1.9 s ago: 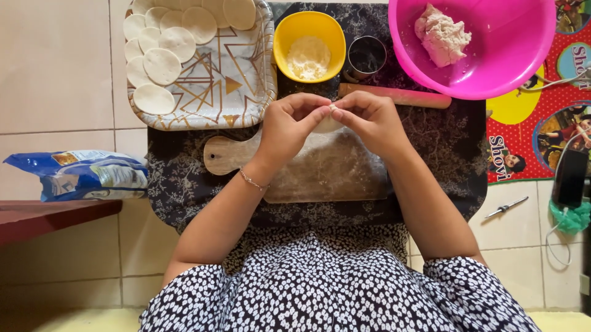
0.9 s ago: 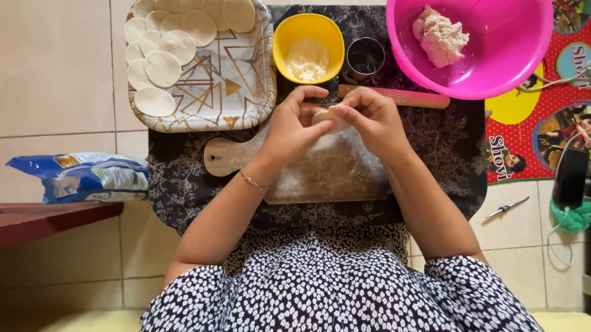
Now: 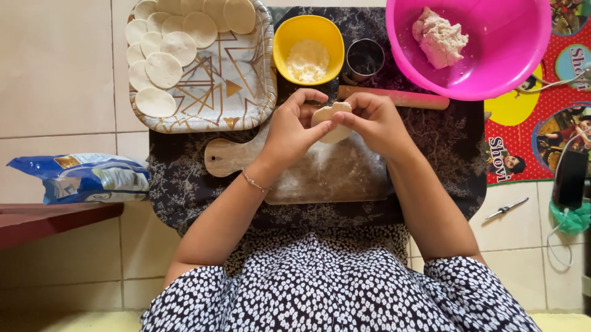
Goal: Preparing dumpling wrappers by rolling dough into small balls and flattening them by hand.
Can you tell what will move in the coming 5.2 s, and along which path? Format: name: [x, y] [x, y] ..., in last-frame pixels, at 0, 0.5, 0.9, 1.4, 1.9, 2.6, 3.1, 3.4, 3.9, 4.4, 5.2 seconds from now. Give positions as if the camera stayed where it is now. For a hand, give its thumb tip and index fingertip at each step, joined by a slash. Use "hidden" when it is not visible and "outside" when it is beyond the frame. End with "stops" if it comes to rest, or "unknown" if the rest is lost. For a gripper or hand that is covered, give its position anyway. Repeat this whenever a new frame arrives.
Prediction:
left hand: [335, 127]/[327, 99] [336, 116]/[334, 106] [330, 110]/[331, 109] [336, 122]/[331, 94] [339, 129]/[333, 98] [331, 119]/[328, 108] [334, 118]/[335, 112] [331, 115]/[333, 114] [331, 117]/[331, 107] [335, 127]/[323, 104] [335, 129]/[328, 95]
right hand: [329, 117]/[336, 115] [334, 111]/[342, 115] [338, 104]/[340, 113] [338, 107]/[342, 110] [334, 109]/[337, 108] [332, 118]/[333, 109] [331, 115]/[335, 108] [330, 120]/[335, 110] [329, 117]/[334, 102] [330, 121]/[336, 112] [334, 113]/[343, 107]

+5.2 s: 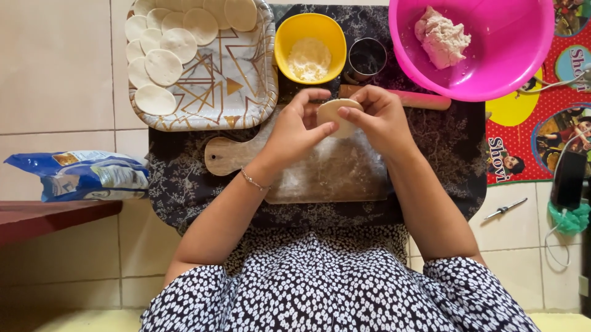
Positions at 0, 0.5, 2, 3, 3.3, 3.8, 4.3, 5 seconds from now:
left hand: [337, 129]/[330, 94] [334, 116]/[333, 111] [332, 123]/[330, 104] [332, 121]/[331, 119] [331, 117]/[333, 114] [326, 111]/[329, 106] [329, 112]/[330, 105] [332, 109]/[332, 109]
right hand: [336, 112]/[344, 106] [333, 113]/[340, 112] [329, 122]/[335, 107] [331, 120]/[336, 112] [329, 120]/[337, 117] [329, 118]/[336, 112] [332, 114]/[340, 108] [332, 114]/[336, 112]

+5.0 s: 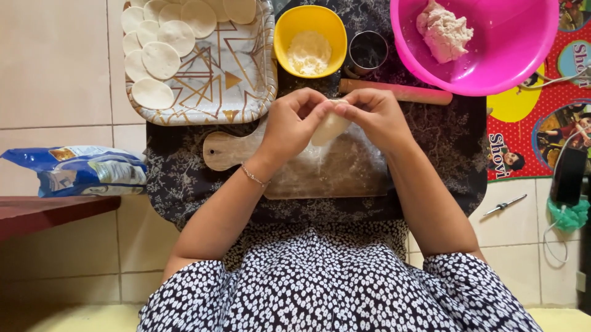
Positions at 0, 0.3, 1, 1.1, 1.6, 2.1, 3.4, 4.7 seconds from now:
flat round dough wrapper: [331, 121] [334, 111] [321, 103] [321, 101] [324, 104] [324, 106] [324, 118] [334, 124]
left hand: [332, 104]/[331, 104] [329, 98]/[329, 92] [309, 87]/[319, 86] [308, 87]/[317, 85] [325, 96]/[324, 91] [326, 93]/[326, 81] [333, 107]/[334, 100] [342, 122]/[331, 94]
right hand: [331, 109]/[335, 106] [335, 108]/[344, 105] [332, 127]/[327, 103] [352, 101]/[348, 81] [333, 105]/[337, 98] [326, 110]/[331, 96] [331, 107]/[339, 96] [329, 111]/[332, 109]

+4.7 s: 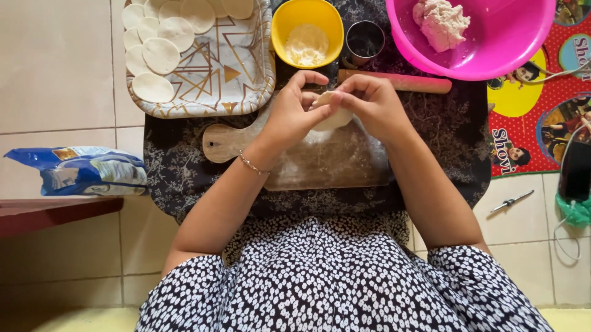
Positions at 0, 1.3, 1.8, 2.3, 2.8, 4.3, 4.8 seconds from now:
flat round dough wrapper: [331, 111] [330, 99] [331, 99] [337, 94] [332, 91] [342, 17] [313, 36]
left hand: [340, 107]/[328, 81] [331, 97]/[328, 88] [332, 98]/[331, 89] [339, 99]/[332, 86] [311, 71]/[336, 91] [266, 52]/[271, 43] [257, 46]/[268, 40]
right hand: [326, 99]/[329, 96] [326, 98]/[334, 97] [328, 96]/[333, 94] [334, 84]/[341, 90] [319, 108]/[328, 99] [348, 5]/[359, 8] [323, 19]/[326, 14]

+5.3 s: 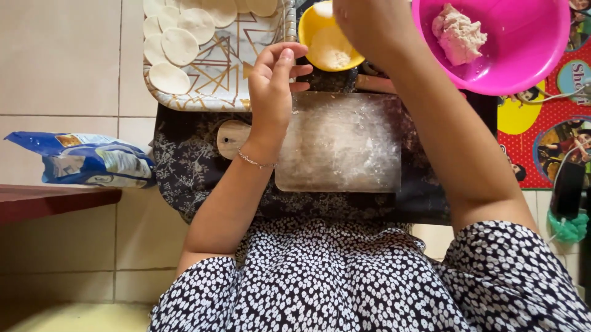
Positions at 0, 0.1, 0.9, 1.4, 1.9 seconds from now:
flat round dough wrapper: [331, 43] [329, 47] [323, 47] [331, 44] [347, 47]
left hand: [288, 51]/[301, 49] [286, 51]/[300, 48] [289, 52]/[302, 51] [290, 53]/[302, 51] [278, 50]/[289, 46]
right hand: [347, 18]/[349, 25] [343, 54]/[342, 45] [320, 38]/[334, 37] [341, 30]/[341, 29] [378, 50]/[393, 63]

